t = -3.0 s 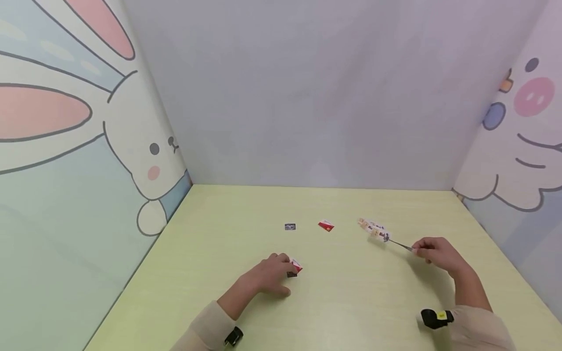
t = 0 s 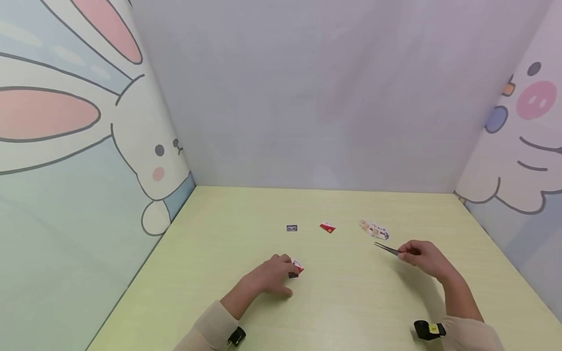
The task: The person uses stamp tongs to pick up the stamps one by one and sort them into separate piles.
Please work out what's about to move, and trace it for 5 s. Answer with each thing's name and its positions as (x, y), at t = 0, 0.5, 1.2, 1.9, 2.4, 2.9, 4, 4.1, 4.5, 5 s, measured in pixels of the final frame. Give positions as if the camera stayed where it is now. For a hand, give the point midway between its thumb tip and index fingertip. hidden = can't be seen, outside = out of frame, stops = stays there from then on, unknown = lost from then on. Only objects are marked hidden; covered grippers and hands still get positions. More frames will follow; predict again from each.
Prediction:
metal stamp tongs: (388, 249) (384, 249) (374, 249) (362, 253) (353, 256) (345, 258) (327, 261) (325, 262) (319, 264) (316, 264)
right hand: (403, 258) (398, 257) (389, 256) (376, 260) (366, 262) (357, 263) (338, 266) (336, 267) (329, 268) (323, 268)

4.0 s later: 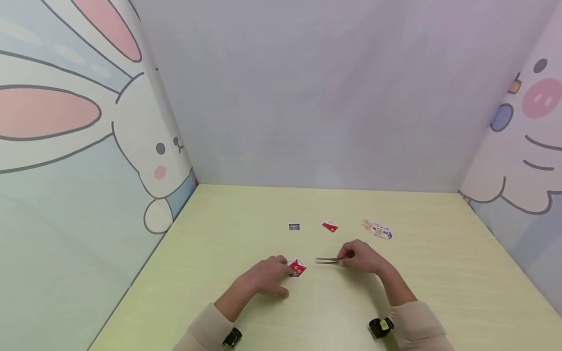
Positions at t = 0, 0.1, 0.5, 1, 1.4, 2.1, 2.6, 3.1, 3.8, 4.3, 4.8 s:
metal stamp tongs: (330, 260) (328, 261) (322, 263) (318, 263) (315, 264) (315, 262) (316, 266) (313, 266) (322, 264) (331, 263) (342, 259)
red and white stamp: (298, 266) (298, 266) (298, 266) (298, 266) (298, 266) (295, 266) (294, 266) (294, 265) (299, 263) (309, 259) (320, 254)
right hand: (341, 266) (339, 266) (332, 267) (326, 267) (322, 268) (326, 265) (326, 269) (322, 269) (333, 269) (343, 267) (354, 265)

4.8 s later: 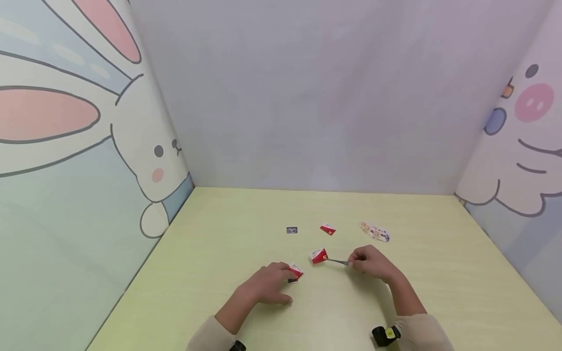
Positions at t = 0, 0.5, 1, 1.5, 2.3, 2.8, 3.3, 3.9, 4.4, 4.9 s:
metal stamp tongs: (341, 261) (346, 256) (349, 248) (351, 245) (349, 242) (350, 244) (351, 247) (344, 255) (332, 261) (322, 266)
red and white stamp: (319, 256) (324, 248) (329, 239) (332, 233) stops
right hand: (353, 268) (358, 262) (362, 256) (361, 251) (359, 249) (362, 255) (362, 258) (355, 265) (344, 271) (333, 273)

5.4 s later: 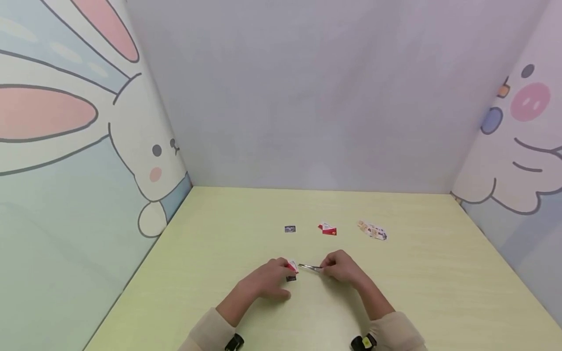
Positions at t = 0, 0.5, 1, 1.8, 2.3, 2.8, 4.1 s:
metal stamp tongs: (313, 267) (310, 269) (313, 269) (320, 269) (327, 262) (336, 252) (337, 238)
red and white stamp: (292, 267) (293, 267) (295, 266) (301, 263) (309, 256) (318, 244) (322, 230)
right hand: (324, 274) (319, 275) (323, 276) (330, 274) (338, 269) (347, 260) (347, 245)

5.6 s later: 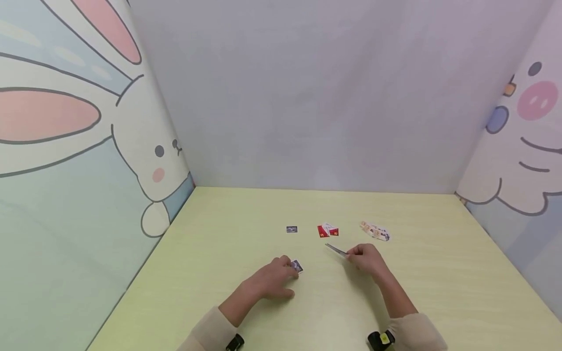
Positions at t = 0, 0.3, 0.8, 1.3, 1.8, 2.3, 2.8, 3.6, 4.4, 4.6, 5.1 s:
metal stamp tongs: (339, 251) (335, 255) (328, 261) (321, 268) (315, 269) (314, 270) (318, 268) (321, 260) (315, 246) (312, 244) (311, 239)
dark purple stamp: (297, 266) (297, 266) (297, 266) (296, 266) (297, 267) (296, 267) (300, 266) (303, 254) (299, 238) (297, 236) (297, 232)
left hand: (296, 291) (297, 290) (296, 290) (296, 290) (296, 291) (296, 292) (296, 291) (294, 280) (290, 266) (289, 263) (286, 261)
right hand: (350, 261) (347, 265) (339, 271) (332, 275) (325, 275) (324, 277) (329, 275) (331, 268) (324, 253) (321, 250) (319, 246)

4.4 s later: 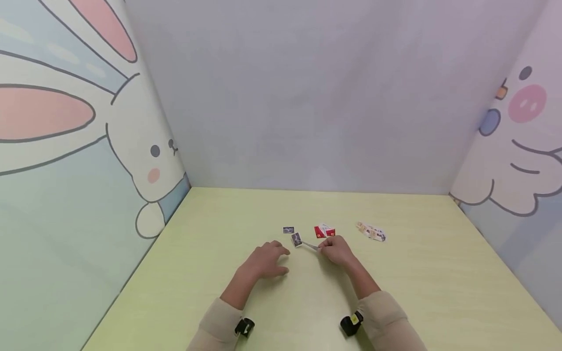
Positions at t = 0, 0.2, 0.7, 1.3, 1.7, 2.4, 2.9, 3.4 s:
metal stamp tongs: (312, 247) (309, 245) (308, 239) (307, 238) (311, 239) (329, 252) (350, 258) hidden
left hand: (288, 267) (286, 264) (283, 262) (279, 262) (278, 265) (278, 273) (276, 277) unknown
right hand: (321, 254) (318, 250) (317, 246) (317, 247) (320, 249) (338, 265) (361, 273) unknown

